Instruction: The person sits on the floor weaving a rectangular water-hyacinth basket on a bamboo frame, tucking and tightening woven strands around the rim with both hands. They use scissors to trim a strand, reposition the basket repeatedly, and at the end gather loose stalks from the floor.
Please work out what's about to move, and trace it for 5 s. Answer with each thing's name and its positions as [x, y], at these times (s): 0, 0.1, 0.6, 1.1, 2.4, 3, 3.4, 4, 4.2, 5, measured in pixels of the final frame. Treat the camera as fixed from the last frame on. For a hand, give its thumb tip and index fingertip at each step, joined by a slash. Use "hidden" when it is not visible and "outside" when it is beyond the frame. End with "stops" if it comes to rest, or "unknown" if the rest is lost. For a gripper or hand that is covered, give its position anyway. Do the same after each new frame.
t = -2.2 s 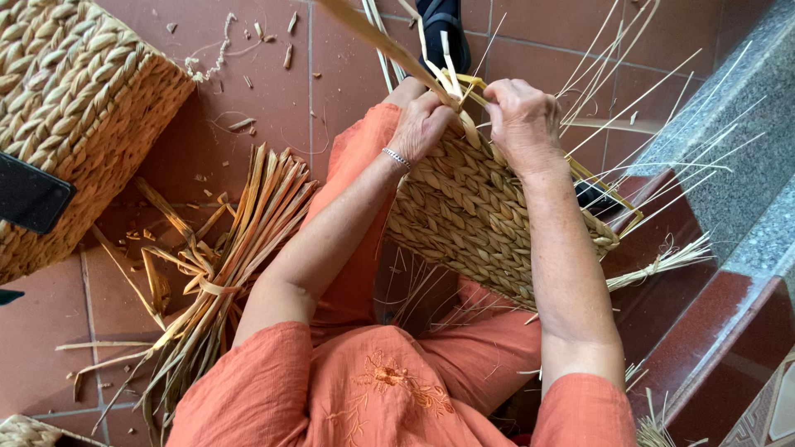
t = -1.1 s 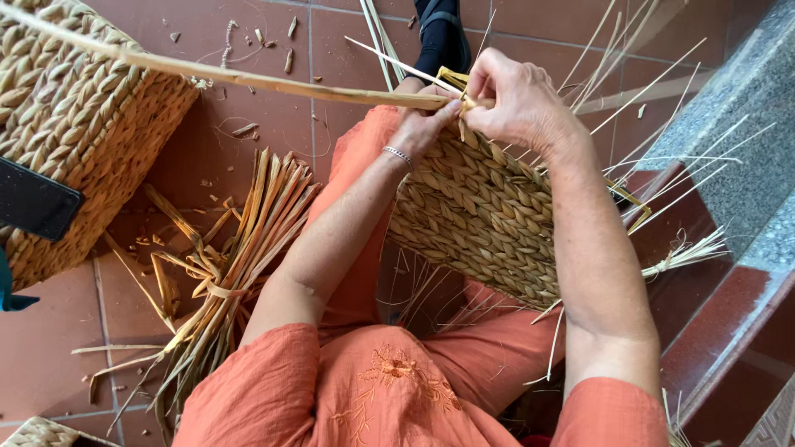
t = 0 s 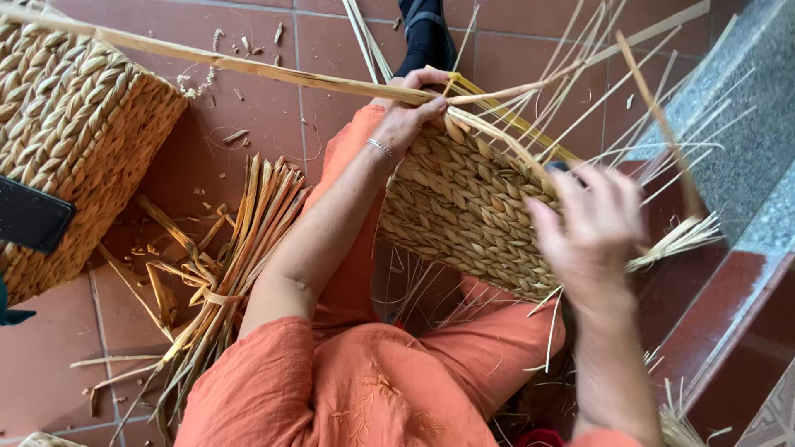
long water-hyacinth weaving strand: [230, 63] [229, 68] [329, 40] [337, 36] [483, 44] [527, 77] [591, 219] [569, 225] [568, 223] [575, 167]
left hand: [446, 97]/[447, 78] [442, 90]/[441, 83] [422, 92]/[413, 101] [422, 88]/[416, 100] [448, 101]/[447, 89] [458, 125]/[462, 115] [451, 117]/[448, 106] [454, 116]/[466, 106] [465, 117]/[464, 121] [481, 126]/[479, 120]
right hand: [526, 206]/[551, 177] [476, 190]/[495, 148] [449, 104]/[465, 101] [460, 108]/[473, 106] [542, 123]/[529, 115] [481, 114]/[473, 104] [471, 128]/[490, 143] [473, 168]/[498, 156] [491, 164]/[494, 156] [514, 139]/[516, 140]

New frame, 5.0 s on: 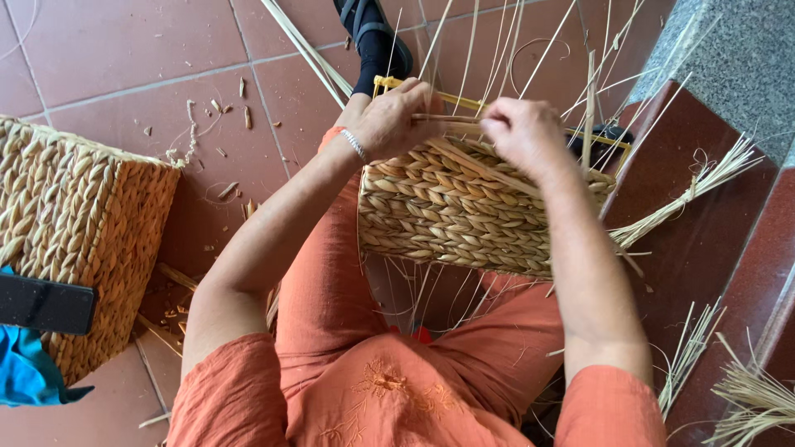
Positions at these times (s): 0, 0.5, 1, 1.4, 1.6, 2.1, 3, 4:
long water-hyacinth weaving strand: [547, 134] [542, 187] [506, 183] [556, 202] [522, 189] [590, 164] [610, 170] [563, 185]
left hand: [438, 120]/[434, 114] [420, 117]/[422, 112] [429, 112]/[435, 74] [426, 114]/[433, 107] [439, 113]/[439, 121] [431, 140]/[453, 128] [440, 130]/[435, 122] [460, 140]/[466, 134]
right hand: [478, 123]/[481, 123] [448, 130]/[470, 143] [522, 229]/[542, 231] [655, 279]/[684, 258] [588, 263]/[603, 213] [494, 126]/[500, 131] [460, 130]/[482, 131] [491, 153]/[495, 154]

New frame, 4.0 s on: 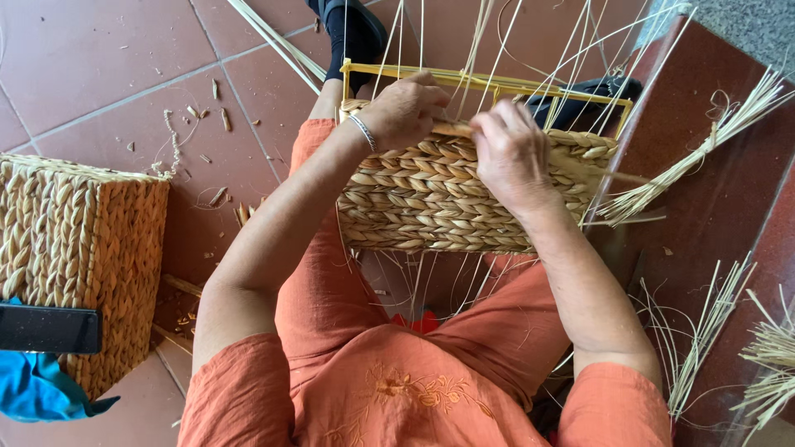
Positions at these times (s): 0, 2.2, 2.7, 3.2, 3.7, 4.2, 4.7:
unfinished woven basket on a yellow frame: [470, 184] [463, 178] [449, 172] [433, 161] [441, 161] [760, 81] outside
long water-hyacinth weaving strand: [553, 155] [560, 187] [560, 187] [560, 187] [507, 172] [648, 196] outside
left hand: [440, 117]/[446, 109] [318, 112]/[332, 105] [312, 103]/[333, 104] [307, 114]/[308, 109] [301, 118]/[300, 98] outside [446, 109]/[453, 102]

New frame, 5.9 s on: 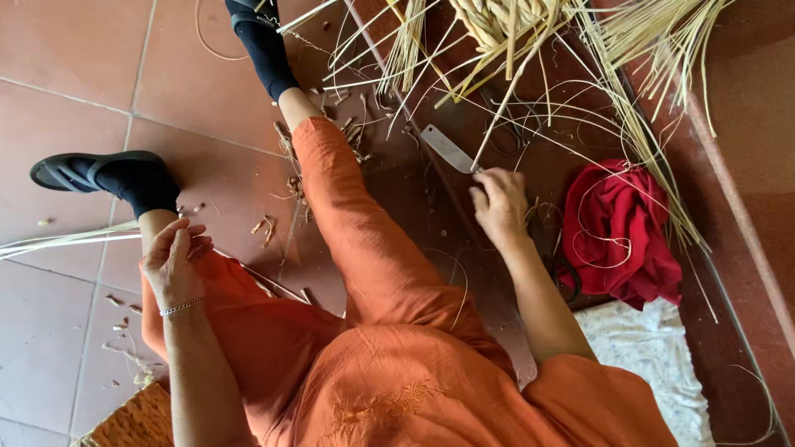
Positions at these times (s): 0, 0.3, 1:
left hand: [181, 232]/[185, 223] [164, 243]/[167, 235] [126, 298]/[133, 287]
right hand: [471, 186]/[476, 175] [475, 192]/[481, 175] [517, 127]/[511, 124]

